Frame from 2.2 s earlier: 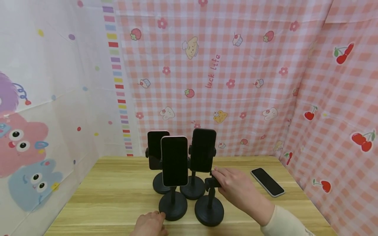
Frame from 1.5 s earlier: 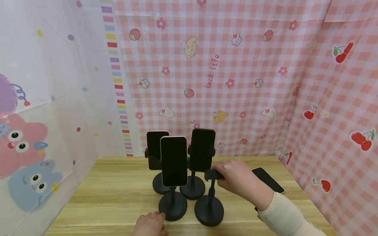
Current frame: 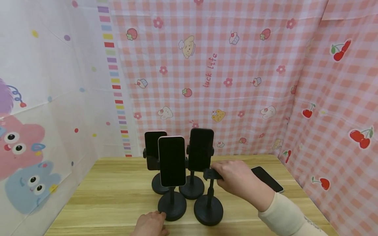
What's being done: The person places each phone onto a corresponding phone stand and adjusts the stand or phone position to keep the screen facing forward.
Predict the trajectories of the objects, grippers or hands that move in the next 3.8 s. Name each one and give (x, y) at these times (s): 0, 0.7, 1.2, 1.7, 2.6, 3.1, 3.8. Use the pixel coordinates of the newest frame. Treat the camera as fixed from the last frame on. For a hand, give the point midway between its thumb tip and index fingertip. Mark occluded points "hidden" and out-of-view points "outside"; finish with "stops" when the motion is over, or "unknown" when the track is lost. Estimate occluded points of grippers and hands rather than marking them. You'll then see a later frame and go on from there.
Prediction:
right hand: (213, 172) (212, 170) (221, 171) (230, 170) (243, 178) (259, 182) (269, 186)

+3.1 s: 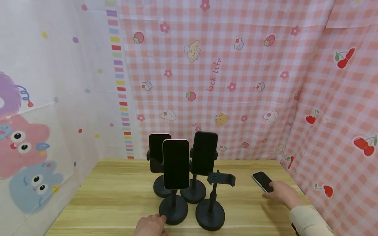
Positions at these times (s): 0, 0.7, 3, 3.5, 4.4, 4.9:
phone in light blue case: (267, 184) (270, 184) (268, 185) (269, 187) (270, 196) (270, 199)
right hand: (261, 187) (272, 191) (266, 194) (266, 194) (266, 197) (266, 198)

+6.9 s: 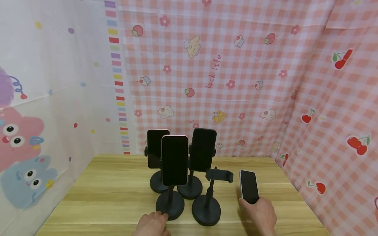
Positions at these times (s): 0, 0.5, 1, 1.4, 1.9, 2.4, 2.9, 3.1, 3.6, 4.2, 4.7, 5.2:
left hand: (167, 226) (168, 225) (170, 224) (173, 221) (181, 212) (192, 204) (203, 198) (205, 194) (210, 181) (216, 171) (215, 172) (217, 174)

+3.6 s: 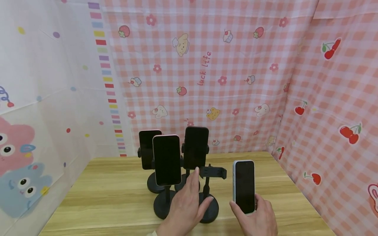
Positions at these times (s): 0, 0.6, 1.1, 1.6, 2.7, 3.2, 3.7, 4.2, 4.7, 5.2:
black phone stand with round base: (206, 193) (208, 196) (207, 196) (207, 196) (208, 198) (208, 197) (206, 201) (206, 202) stops
phone in light blue case: (244, 187) (243, 185) (244, 185) (243, 185) (233, 177) (224, 175) (218, 174) stops
left hand: (203, 179) (209, 168) (209, 170) (210, 171) (210, 169) (207, 167) (206, 168) (207, 169) (209, 171) (210, 171)
right hand: (240, 194) (238, 193) (238, 193) (238, 192) (229, 185) (220, 183) (215, 183) (213, 180) stops

